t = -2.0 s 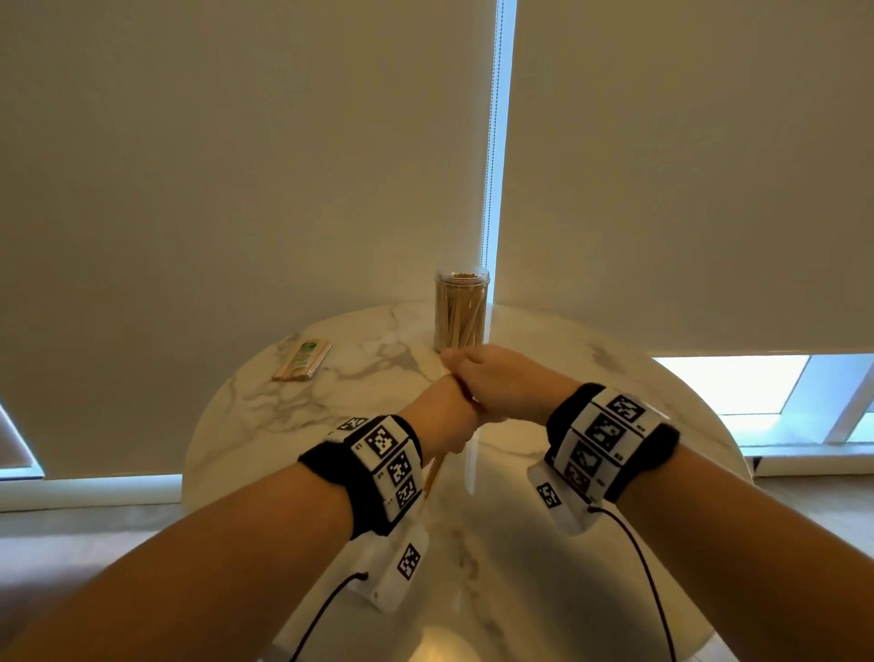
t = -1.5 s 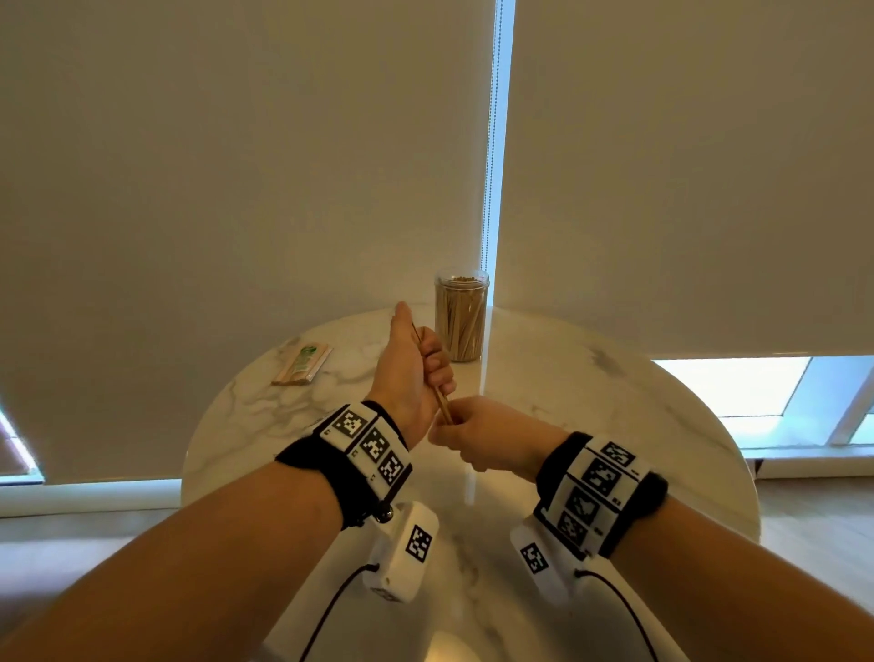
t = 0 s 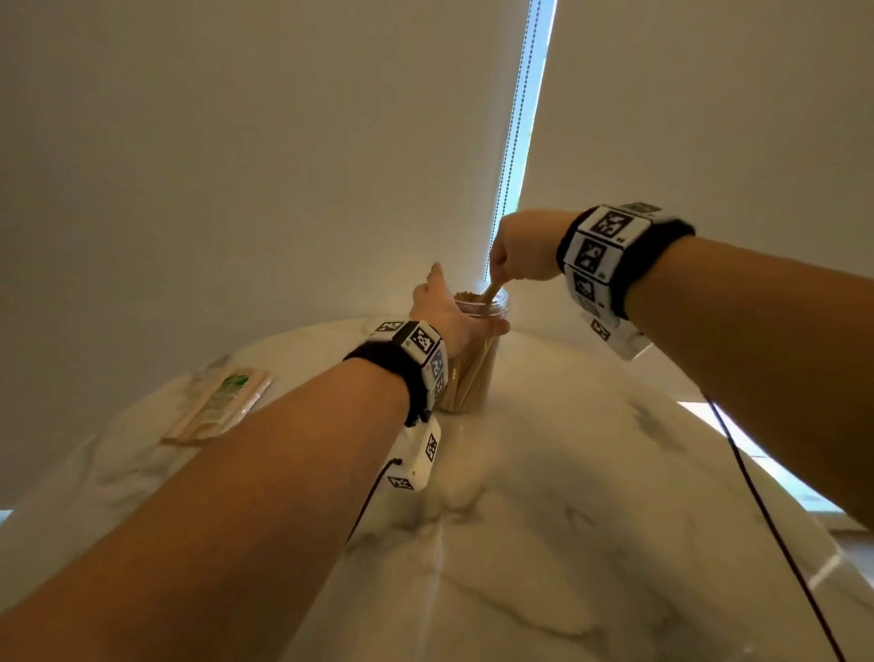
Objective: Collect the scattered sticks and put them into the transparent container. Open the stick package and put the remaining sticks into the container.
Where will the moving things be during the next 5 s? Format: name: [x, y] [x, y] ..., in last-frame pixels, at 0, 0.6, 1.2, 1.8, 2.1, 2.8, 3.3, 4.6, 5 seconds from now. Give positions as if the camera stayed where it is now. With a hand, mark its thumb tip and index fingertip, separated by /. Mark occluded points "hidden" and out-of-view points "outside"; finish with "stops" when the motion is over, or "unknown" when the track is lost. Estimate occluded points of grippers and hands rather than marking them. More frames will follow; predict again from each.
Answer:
clear plastic stick package with green label: [218, 405] [218, 405] [218, 405] [240, 405] [250, 413] [412, 464] [403, 435] [406, 401] [347, 352]
left hand: [514, 322]/[431, 264] [503, 327]/[433, 276] [502, 327]/[431, 276] [258, 391]/[225, 377] [242, 448]/[222, 424] [388, 387]/[368, 419] [399, 385]/[415, 386] [402, 374]/[410, 373] [352, 309]/[360, 304]
right hand: [493, 271]/[497, 272] [465, 277]/[466, 283] [468, 295]/[455, 301] [456, 291]/[455, 299] [435, 334]/[437, 345] [455, 500]/[460, 495] [460, 453]/[463, 425] [497, 427]/[511, 472] [525, 386]/[485, 411]

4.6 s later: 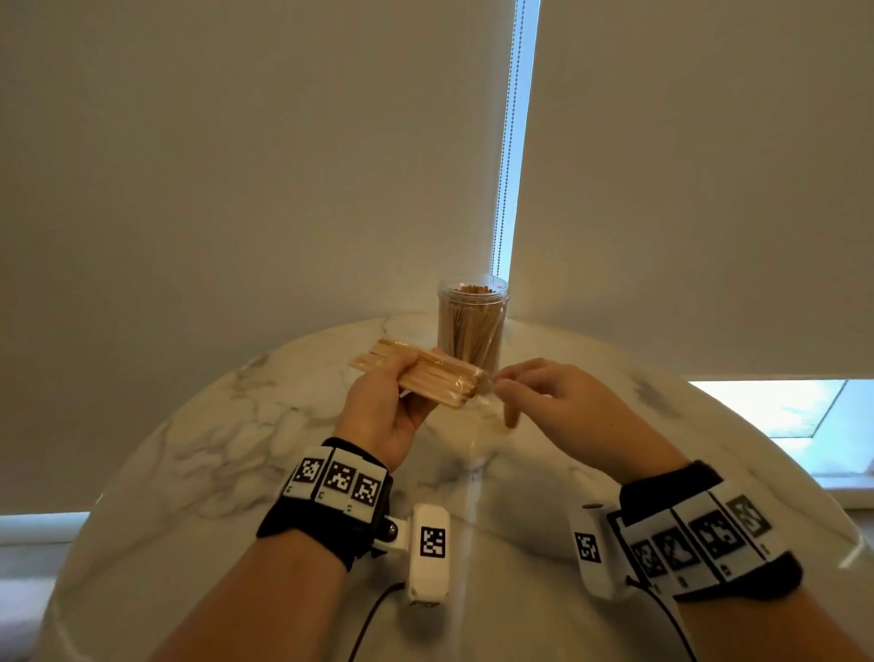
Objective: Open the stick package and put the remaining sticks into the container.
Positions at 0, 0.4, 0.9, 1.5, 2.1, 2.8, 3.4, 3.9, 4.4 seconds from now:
clear plastic stick package with green label: [421, 373] [370, 332] [454, 306] [373, 356] [377, 460] hidden hidden hidden hidden
thick bundle of wooden sticks: hidden hidden [477, 400] [517, 411] [516, 450] [474, 432] [466, 409] [537, 242] [490, 268]
left hand: [417, 355]/[423, 354] [372, 300]/[378, 296] [459, 272]/[467, 269] [334, 316]/[348, 311] [358, 355]/[276, 352] [453, 378]/[435, 412] [438, 355]/[437, 398] [465, 317]/[421, 298] [499, 313]/[447, 280]
right hand: [497, 389]/[510, 425] [521, 356]/[488, 379] [485, 432]/[450, 428] [563, 404]/[555, 440] [553, 405]/[574, 447] [506, 399]/[500, 449] [494, 360]/[500, 429] [569, 213]/[583, 244] [483, 226]/[515, 237]

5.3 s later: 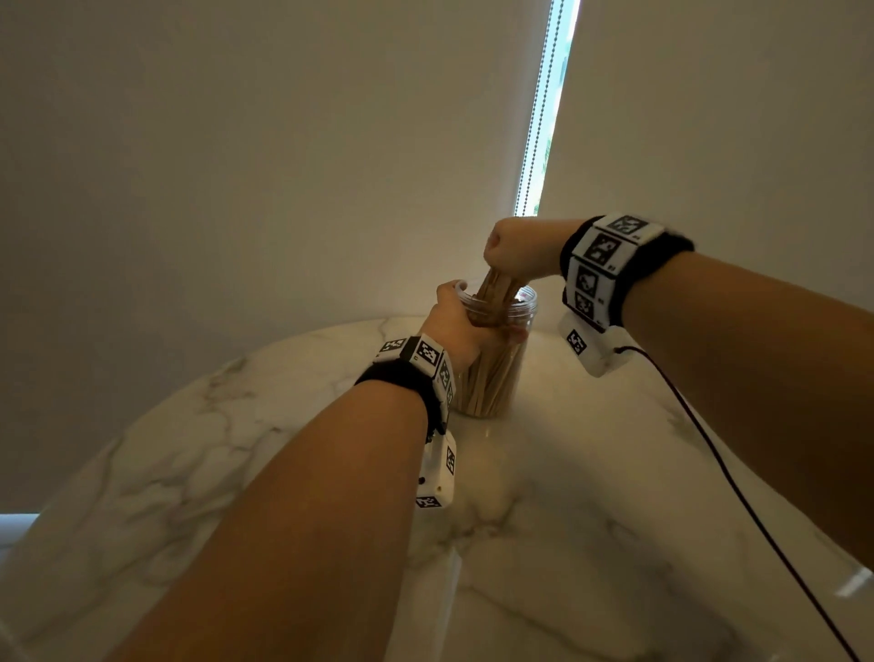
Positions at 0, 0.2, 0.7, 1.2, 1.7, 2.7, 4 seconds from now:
thick bundle of wooden sticks: [497, 292] [485, 299] [493, 307] stops
right hand: [494, 267]/[497, 273] [493, 286]/[489, 288] [478, 275]/[483, 276] [498, 288]/[483, 295] [486, 288]/[491, 287] [485, 289]/[478, 292] [482, 281]/[489, 286]

